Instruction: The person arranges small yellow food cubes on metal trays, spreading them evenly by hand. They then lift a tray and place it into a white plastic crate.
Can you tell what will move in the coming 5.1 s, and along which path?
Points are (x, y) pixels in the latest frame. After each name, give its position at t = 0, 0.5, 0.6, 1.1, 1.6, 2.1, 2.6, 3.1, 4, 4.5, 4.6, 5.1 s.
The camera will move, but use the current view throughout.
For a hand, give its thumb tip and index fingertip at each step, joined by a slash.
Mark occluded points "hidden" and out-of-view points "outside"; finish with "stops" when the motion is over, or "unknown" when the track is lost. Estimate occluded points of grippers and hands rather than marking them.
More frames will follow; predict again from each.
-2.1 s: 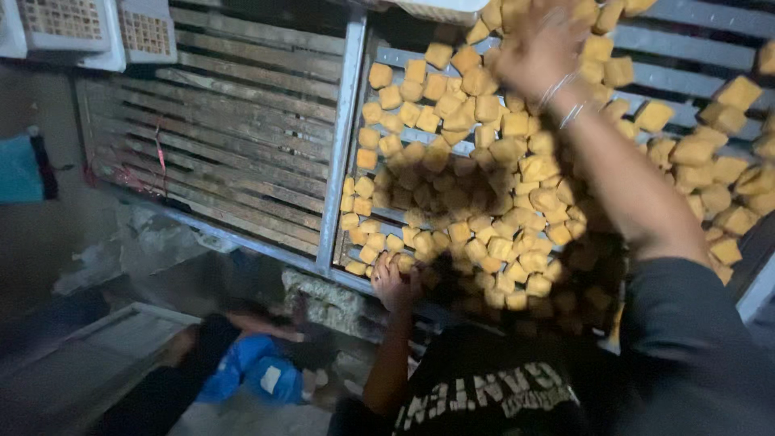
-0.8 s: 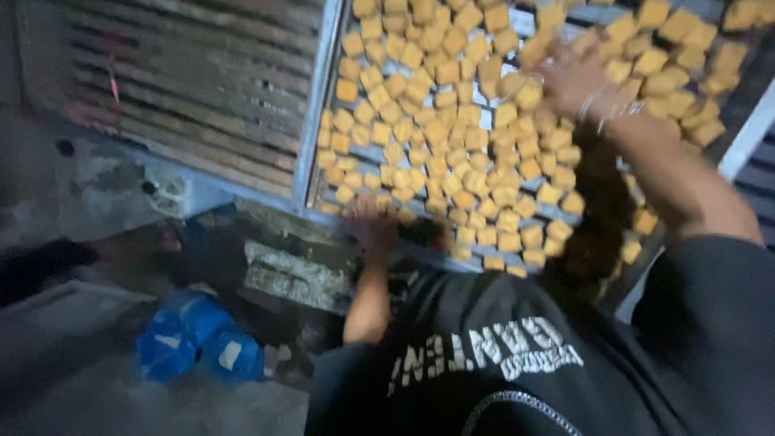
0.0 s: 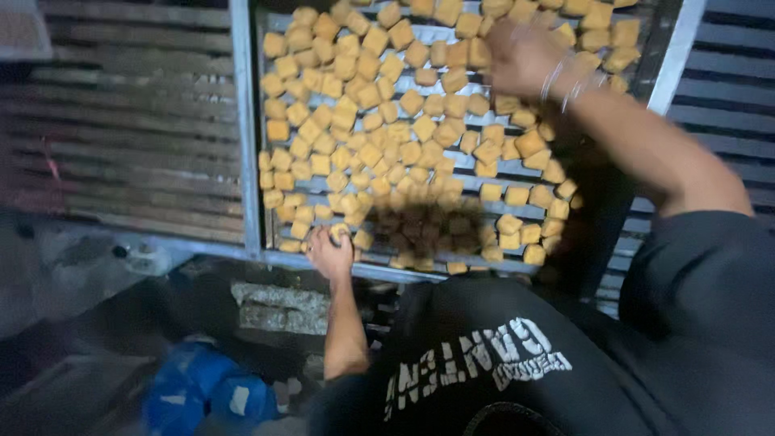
left hand: (343, 232)/(328, 227) (337, 226)/(323, 223) (341, 220)/(324, 216) (408, 195)/(383, 173) (427, 189)/(397, 168) (444, 197)/(432, 197) (323, 163)/(318, 163) (341, 146)/(312, 130) (526, 327)/(522, 308) (719, 377)/(743, 370) outside outside
right hand: (495, 67)/(503, 44) (478, 95)/(501, 55) (445, 155)/(457, 117) (467, 214)/(462, 189) (531, 262)/(534, 257) (558, 291)/(559, 284) (510, 268)/(513, 258) (530, 285)/(530, 275) (606, 418)/(613, 376) outside/(704, 431) outside outside

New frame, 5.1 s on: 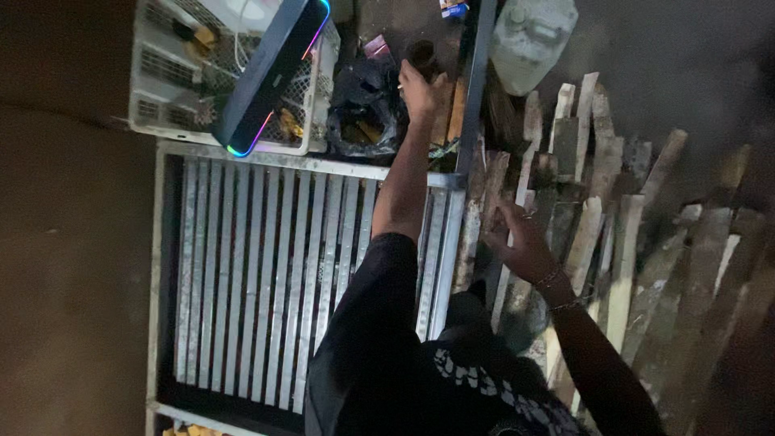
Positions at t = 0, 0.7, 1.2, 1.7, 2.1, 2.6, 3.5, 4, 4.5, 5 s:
glass of dark drink: (420, 57) (415, 126) outside outside outside outside (430, 112) (437, 80) (430, 73) hidden
left hand: (448, 65)/(400, 44) (442, 138)/(404, 108) outside outside outside outside (452, 113)/(423, 91) (455, 78)/(421, 61) (451, 72)/(404, 50) (330, 135)/(316, 131)
right hand: (487, 236)/(497, 199) (483, 209)/(485, 179) (413, 209)/(400, 187) (401, 215)/(386, 193) (388, 227)/(367, 201) (403, 258)/(378, 232) (496, 255)/(497, 226) (525, 275)/(530, 251) (531, 275)/(536, 259) (531, 233)/(531, 217)

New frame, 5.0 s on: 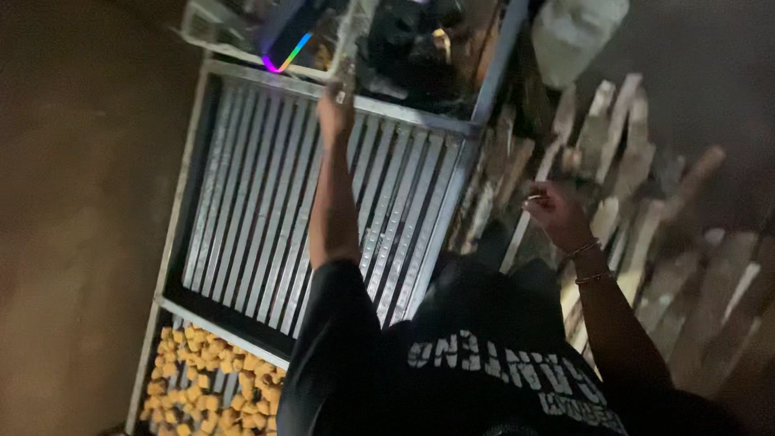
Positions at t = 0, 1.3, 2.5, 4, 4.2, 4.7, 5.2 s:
left hand: (351, 77)/(339, 72) outside outside outside outside outside outside
right hand: (526, 203)/(531, 190) outside outside (317, 431)/(315, 413) outside/(313, 420) outside outside

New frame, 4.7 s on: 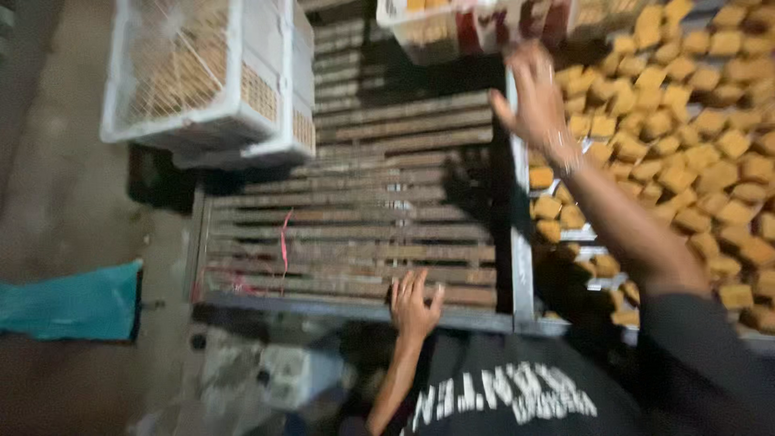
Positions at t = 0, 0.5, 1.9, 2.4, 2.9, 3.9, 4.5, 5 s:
white plastic crate with rows of tofu: (503, 22) (464, 46) (531, 173) (500, 173) (421, 174) (433, 203) stops
left hand: (438, 282)/(417, 263) (435, 297)/(423, 289) (426, 99)/(420, 94) (390, 161)/(380, 171) (335, 202)/(330, 211) (438, 224)/(440, 199) (447, 231)/(450, 213) (333, 172)/(333, 169)
right hand: (493, 87)/(510, 51) (449, 46)/(469, 41) (568, 271)/(582, 244) (624, 194)/(618, 183) (500, 161)/(505, 151) (492, 241)/(492, 214) (579, 248)/(588, 240) (664, 225)/(674, 202)

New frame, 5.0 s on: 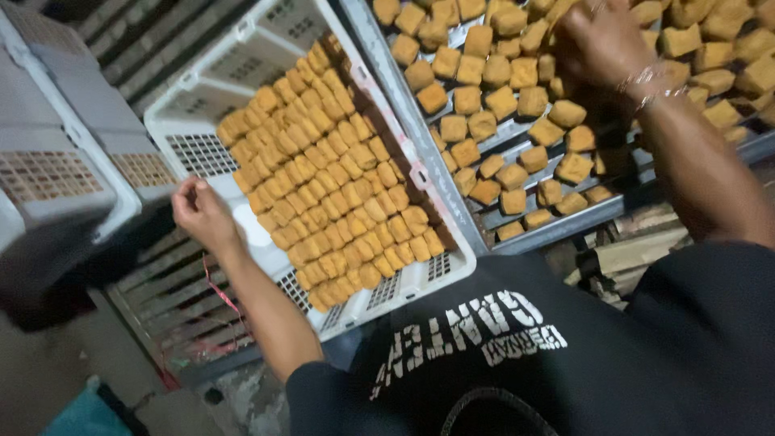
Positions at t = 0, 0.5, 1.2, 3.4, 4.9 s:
left hand: (201, 183)/(199, 181) (215, 177)/(211, 171) (220, 177)/(218, 174) (228, 167)/(225, 162) (308, 41)/(313, 49)
right hand: (570, 54)/(571, 23) (500, 20)/outside (493, 34)/outside (485, 44)/(498, 1) (365, 48)/(334, 32)

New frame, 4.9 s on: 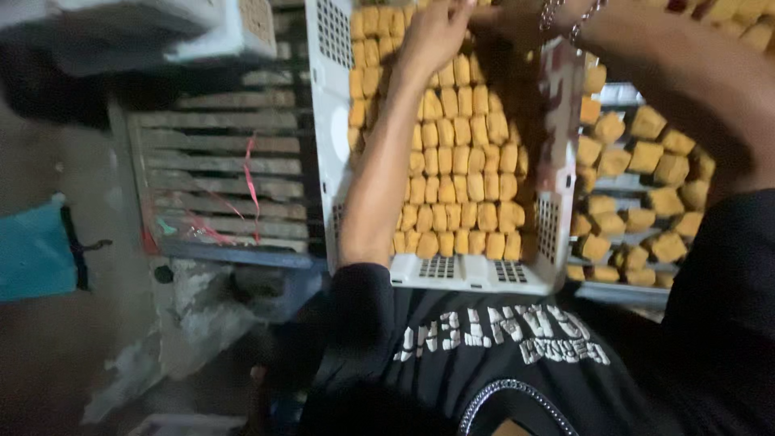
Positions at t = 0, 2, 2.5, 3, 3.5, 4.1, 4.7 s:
left hand: (468, 1)/(462, 10) (411, 65)/(396, 46) (412, 72)/(398, 52) (416, 68)/(401, 50) (426, 57)/(411, 37) (435, 51)/(421, 27) (366, 5)/outside

